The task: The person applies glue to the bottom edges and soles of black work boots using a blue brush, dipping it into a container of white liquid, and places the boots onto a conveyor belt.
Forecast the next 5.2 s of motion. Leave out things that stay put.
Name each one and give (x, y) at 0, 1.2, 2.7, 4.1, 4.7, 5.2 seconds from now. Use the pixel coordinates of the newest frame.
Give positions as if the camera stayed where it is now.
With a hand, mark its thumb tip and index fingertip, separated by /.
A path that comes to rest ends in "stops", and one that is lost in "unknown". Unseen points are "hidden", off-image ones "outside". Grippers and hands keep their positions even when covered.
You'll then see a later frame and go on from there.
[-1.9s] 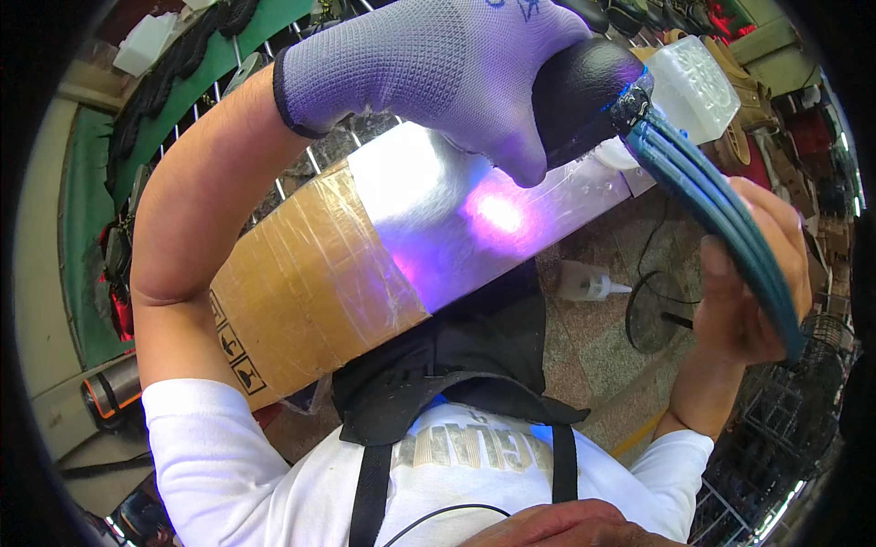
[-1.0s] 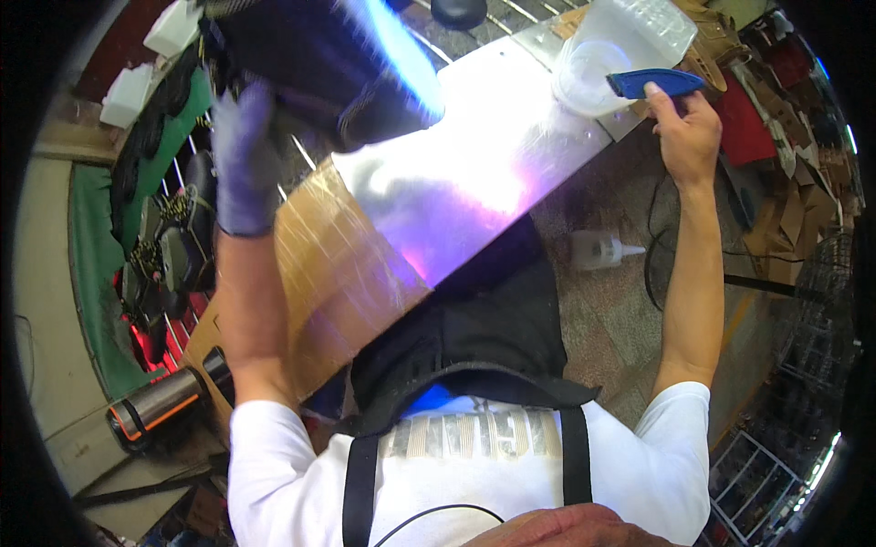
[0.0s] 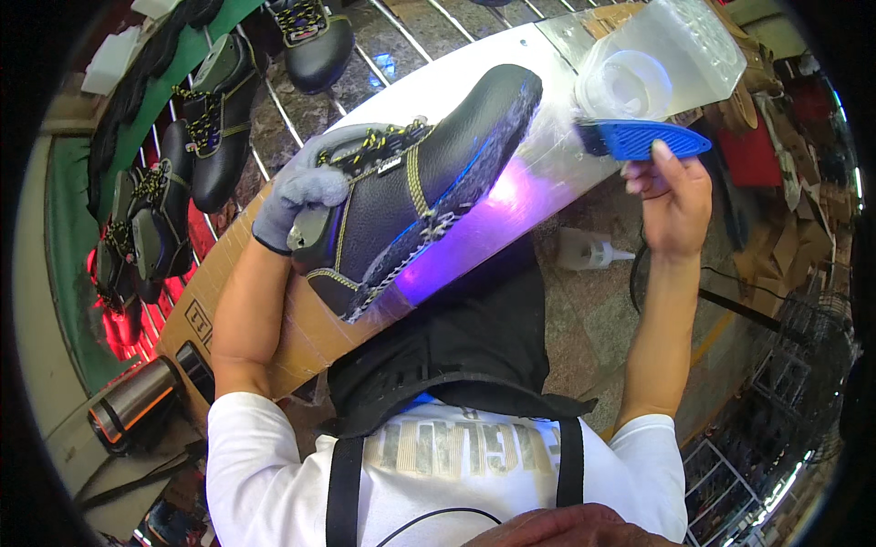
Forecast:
blue glue brush: (643, 139) (533, 264) (487, 291) (426, 350) (405, 364) (467, 237)
black work boot with yellow stitching: (411, 185) (397, 209) (381, 218) (368, 229) (356, 239) (339, 205)
left hand: (342, 178)/(383, 124) (320, 204)/(375, 144) (323, 197)/(363, 137) (333, 186)/(373, 135) (321, 197)/(367, 145) (291, 163)/(333, 145)
right hand: (662, 148)/(646, 138) (533, 285)/(550, 247) (474, 300)/(487, 277) (435, 342)/(423, 325) (408, 345)/(392, 337) (478, 264)/(481, 235)

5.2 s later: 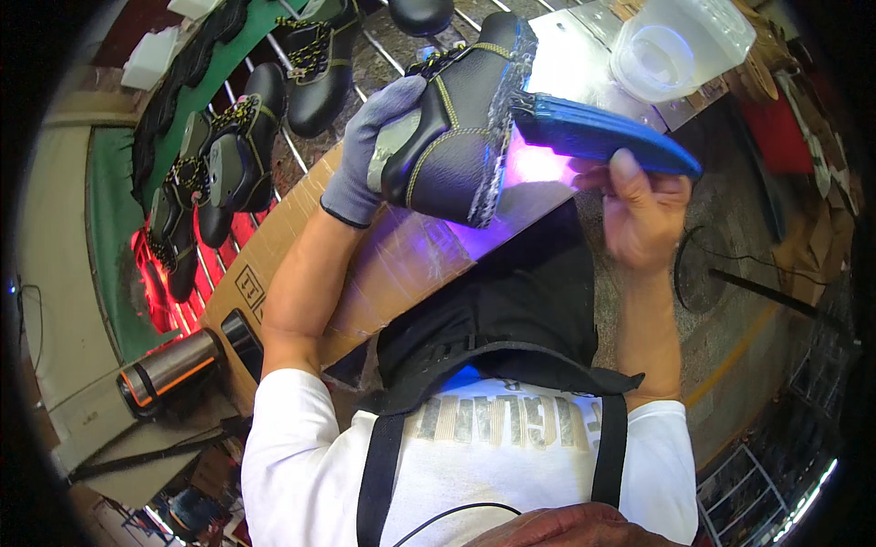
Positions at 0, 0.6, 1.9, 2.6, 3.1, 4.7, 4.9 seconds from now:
blue glue brush: (602, 134) (636, 217) (698, 191) (666, 245) (630, 247) (587, 163) (530, 219)
black work boot with yellow stitching: (458, 130) (466, 155) (466, 109) (452, 116) (450, 78) (390, 184) (393, 193)
left hand: (417, 86)/(456, 77) (391, 113)/(417, 84) (385, 76)/(397, 39) (379, 35)/(448, 40) (383, 52)/(433, 31) (359, 191)/(372, 177) (347, 187)/(359, 176)
right hand: (613, 156)/(613, 134) (632, 241)/(646, 198) (711, 226)/(706, 170) (665, 257)/(658, 203) (645, 250)/(654, 211) (560, 181)/(561, 173) (540, 228)/(548, 208)

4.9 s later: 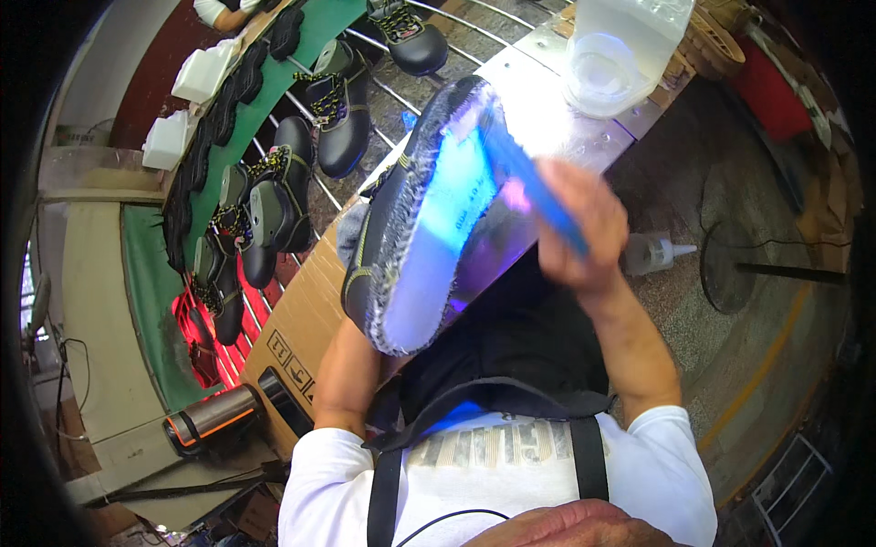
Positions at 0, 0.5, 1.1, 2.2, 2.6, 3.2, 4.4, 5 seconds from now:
blue glue brush: (531, 185) (557, 144) (556, 166) (559, 127) (570, 135) (552, 131) (603, 60) (635, 65)
black work boot with yellow stitching: (418, 219) (440, 19) (470, 23) hidden hidden hidden hidden hidden
black work boot with yellow stitching: (281, 194) (281, 194) (281, 194) (281, 194) (281, 194) (266, 181) (401, 214) (398, 243)
left hand: (375, 220)/(385, 208) outside outside (443, 419)/(461, 393) (306, 118)/(288, 105) (279, 165)/(244, 154) (435, 225)/(428, 145) (390, 272)/(356, 241)
right hand: (542, 193)/(541, 168) (562, 135)/(552, 154) (564, 161)/(557, 169) (569, 115)/(558, 132) (581, 124)/(568, 141) (568, 121)/(556, 136) (602, 65)/(607, 56) (644, 71)/(631, 71)

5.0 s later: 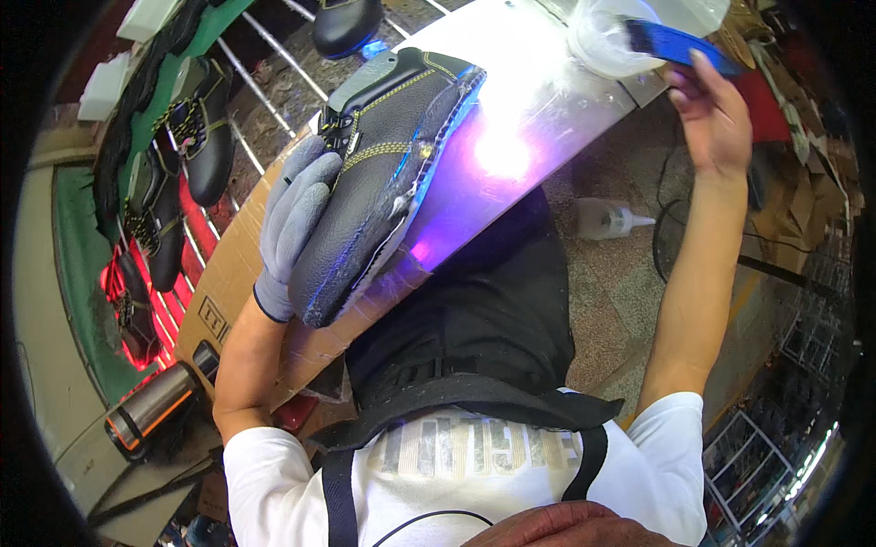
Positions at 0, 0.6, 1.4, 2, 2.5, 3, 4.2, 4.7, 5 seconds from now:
blue glue brush: (680, 46) (552, 130) (502, 140) (481, 148) (460, 212) (451, 172) (440, 232) (446, 246) (403, 312)
black work boot with yellow stitching: (383, 178) (383, 180) (378, 188) (377, 192) (366, 194) (349, 185) (341, 211) (335, 218) (330, 221)
left hand: (359, 216)/(323, 172) (312, 235)/(308, 168) (305, 250)/(299, 180) (313, 250)/(304, 184) (306, 247)/(298, 185) (307, 219)/(296, 175) (301, 241)/(304, 219) (295, 244)/(297, 221) (294, 244)/(296, 224)
right hand: (689, 56)/(673, 50) (560, 129)/(556, 124) (524, 157)/(531, 136) (501, 167)/(511, 147) (465, 229)/(466, 197) (466, 187)/(458, 175) (437, 253)/(443, 225) (446, 271)/(452, 246) (400, 324)/(405, 301)

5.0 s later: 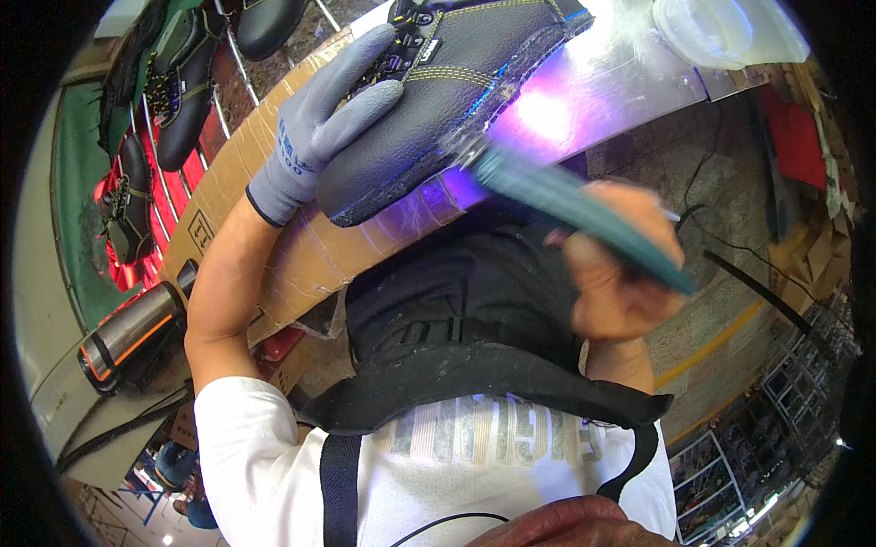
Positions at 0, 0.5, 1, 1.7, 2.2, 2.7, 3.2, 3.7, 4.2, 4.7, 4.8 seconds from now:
blue glue brush: (575, 212) (533, 245) (637, 185) (725, 25) (700, 70) (682, 79) (682, 141) (727, 252) (731, 59) (781, 251) (744, 265)
black work boot with yellow stitching: (445, 89) (438, 97) (443, 96) (402, 71) (414, 84) (420, 79) (422, 95) (451, 37) (440, 18) outside outside
left hand: (379, 110)/(405, 76) (383, 107)/(388, 72) (421, 119)/(417, 56) (396, 103)/(374, 7) (432, 130)/outside (431, 129)/outside (420, 146)/outside (429, 110)/outside (410, 92)/outside (415, 54)/outside (412, 45)/outside
right hand: (560, 229)/(586, 196) (513, 255)/(545, 224) (620, 210)/(633, 182) (724, 25)/(726, 27) (721, 80)/(702, 72) (715, 123)/(697, 79) (705, 197)/(723, 108) (721, 310)/(780, 214) (754, 106)/(760, 73) (709, 330)/(814, 208) (704, 308)/(809, 229)

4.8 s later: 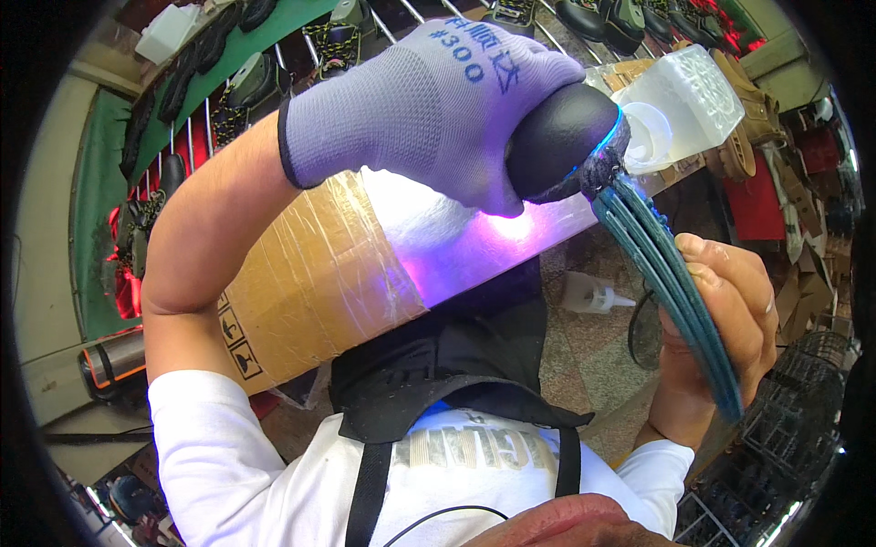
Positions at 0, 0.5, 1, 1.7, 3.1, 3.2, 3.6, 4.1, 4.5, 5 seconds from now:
blue glue brush: (671, 280) (602, 249) (694, 176) (665, 148) (552, 246) (535, 269) (515, 267) (512, 267) (458, 303) (440, 308)
black work boot with yellow stitching: (565, 141) (562, 87) (411, 71) (422, 181) (419, 220) (417, 224) (405, 223) (398, 230) (392, 232) (386, 233)
left hand: (510, 176)/(580, 90) (519, 146)/(581, 83) (355, 67)/(366, 24) (376, 153)/(414, 146) (350, 201)/(402, 177) (347, 202)/(396, 175) (357, 183)/(395, 163) (353, 189)/(395, 170) (349, 187)/(386, 169) (349, 185)/(387, 168)
right hand: (659, 300)/(694, 261) (633, 259)/(641, 222) (692, 179)/(693, 176) (669, 148)/(663, 150) (542, 258)/(560, 226) (518, 275)/(536, 243) (516, 270)/(533, 245) (500, 275)/(516, 252) (448, 309)/(459, 285) (438, 306)/(447, 289)

